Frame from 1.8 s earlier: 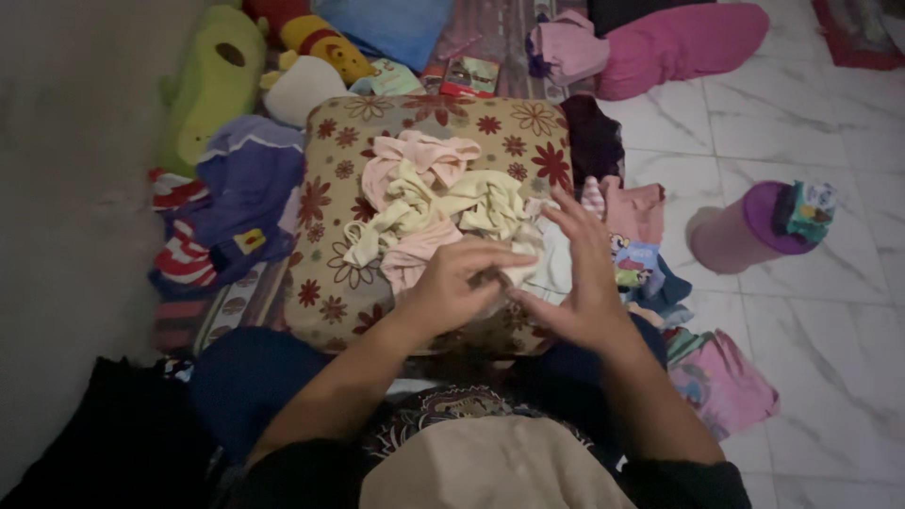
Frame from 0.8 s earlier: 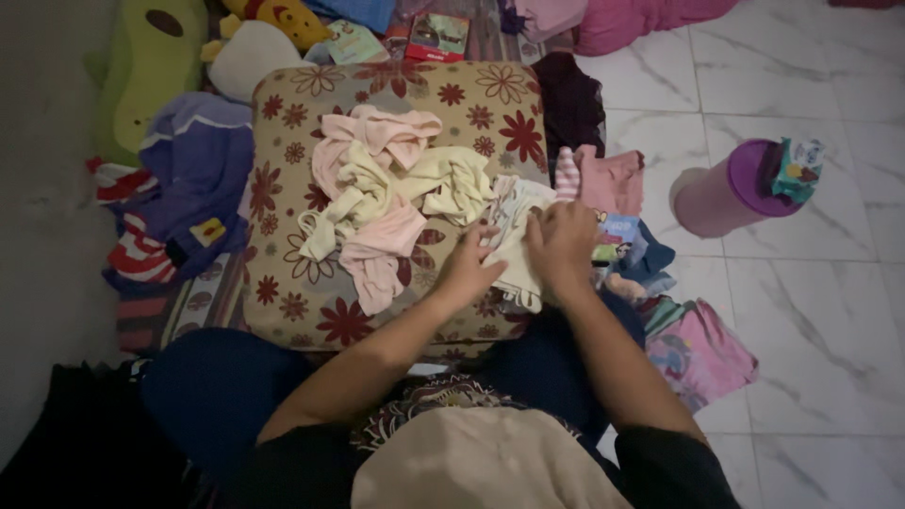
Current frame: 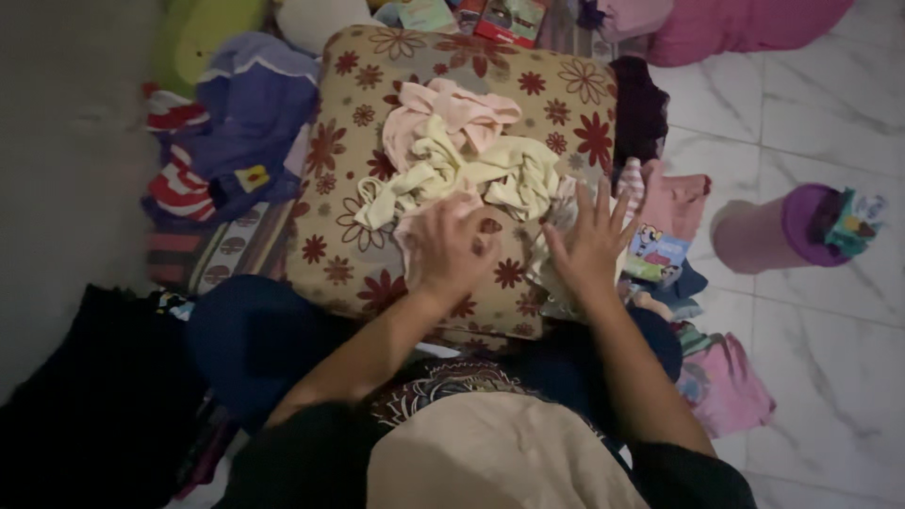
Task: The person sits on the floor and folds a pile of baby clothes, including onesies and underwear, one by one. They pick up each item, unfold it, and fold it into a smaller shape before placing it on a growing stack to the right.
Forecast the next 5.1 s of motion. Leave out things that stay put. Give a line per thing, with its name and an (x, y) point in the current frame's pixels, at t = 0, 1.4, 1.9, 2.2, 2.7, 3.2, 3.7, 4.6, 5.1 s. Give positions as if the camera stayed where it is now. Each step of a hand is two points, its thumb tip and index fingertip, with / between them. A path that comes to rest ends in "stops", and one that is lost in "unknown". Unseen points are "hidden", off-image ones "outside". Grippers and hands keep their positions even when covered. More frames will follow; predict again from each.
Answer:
cream baby garment: (563, 257) (573, 286) stops
pale yellow baby tank top: (515, 174) (515, 164) (520, 179) (519, 209) (511, 216) (509, 222) (504, 247) (516, 199) (513, 221)
pale yellow baby garment with straps: (417, 177) (391, 172) (396, 177) (379, 200) stops
light pink baby garment: (421, 238) (448, 225) (451, 234) (416, 257) stops
left hand: (495, 240)/(487, 207) (457, 221)/(431, 197) (443, 206)/(430, 194) (510, 235)/(504, 184) (502, 223)/(506, 199) (489, 228)/(496, 208) (493, 203)/(504, 189) (344, 121)/(356, 121) (310, 149)/(277, 147)
right hand: (543, 228)/(577, 183) (503, 223)/(502, 190) (549, 192)/(552, 177) (548, 185)/(556, 162) (524, 218)/(539, 173) (531, 223)/(552, 185) (525, 237)/(527, 200) (682, 177)/(668, 160) (735, 218)/(732, 208)

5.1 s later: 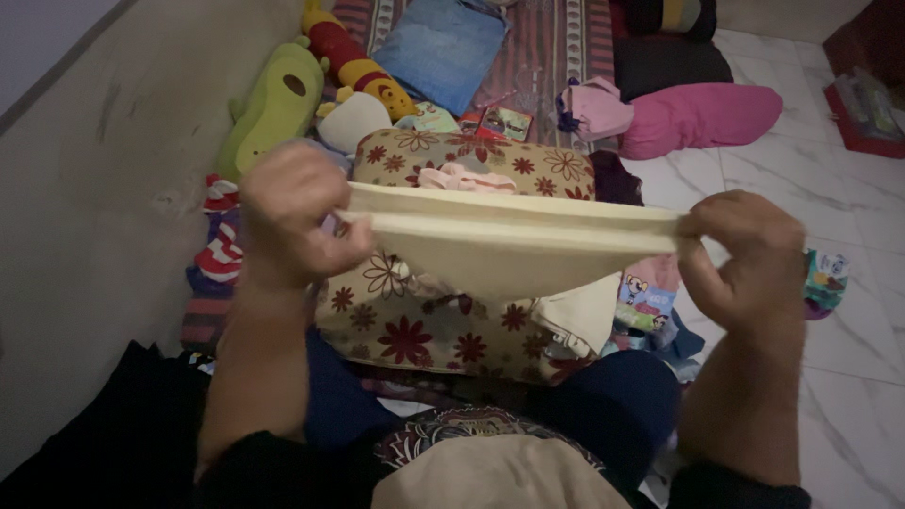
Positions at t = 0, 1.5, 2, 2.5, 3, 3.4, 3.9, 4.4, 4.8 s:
pale yellow baby tank top: (509, 243) (532, 192) (468, 303) (466, 265) (466, 256) (494, 266) (510, 266) (487, 291) (519, 300)
left hand: (362, 203)/(339, 202) (380, 190)/(372, 148) (399, 312)/(410, 283) (426, 303)/(400, 280) (414, 277)/(407, 260) (405, 237)/(401, 231) (506, 266)/(506, 259) (495, 280)/(490, 260) (509, 302)/(512, 282)
right hand: (681, 245)/(678, 238) (696, 213)/(695, 215) (572, 322)/(570, 311) (511, 316)/(516, 277) (534, 283)/(538, 268) (597, 245)/(599, 239) (503, 280)/(507, 255) (512, 283)/(519, 263) (534, 278)/(530, 262)

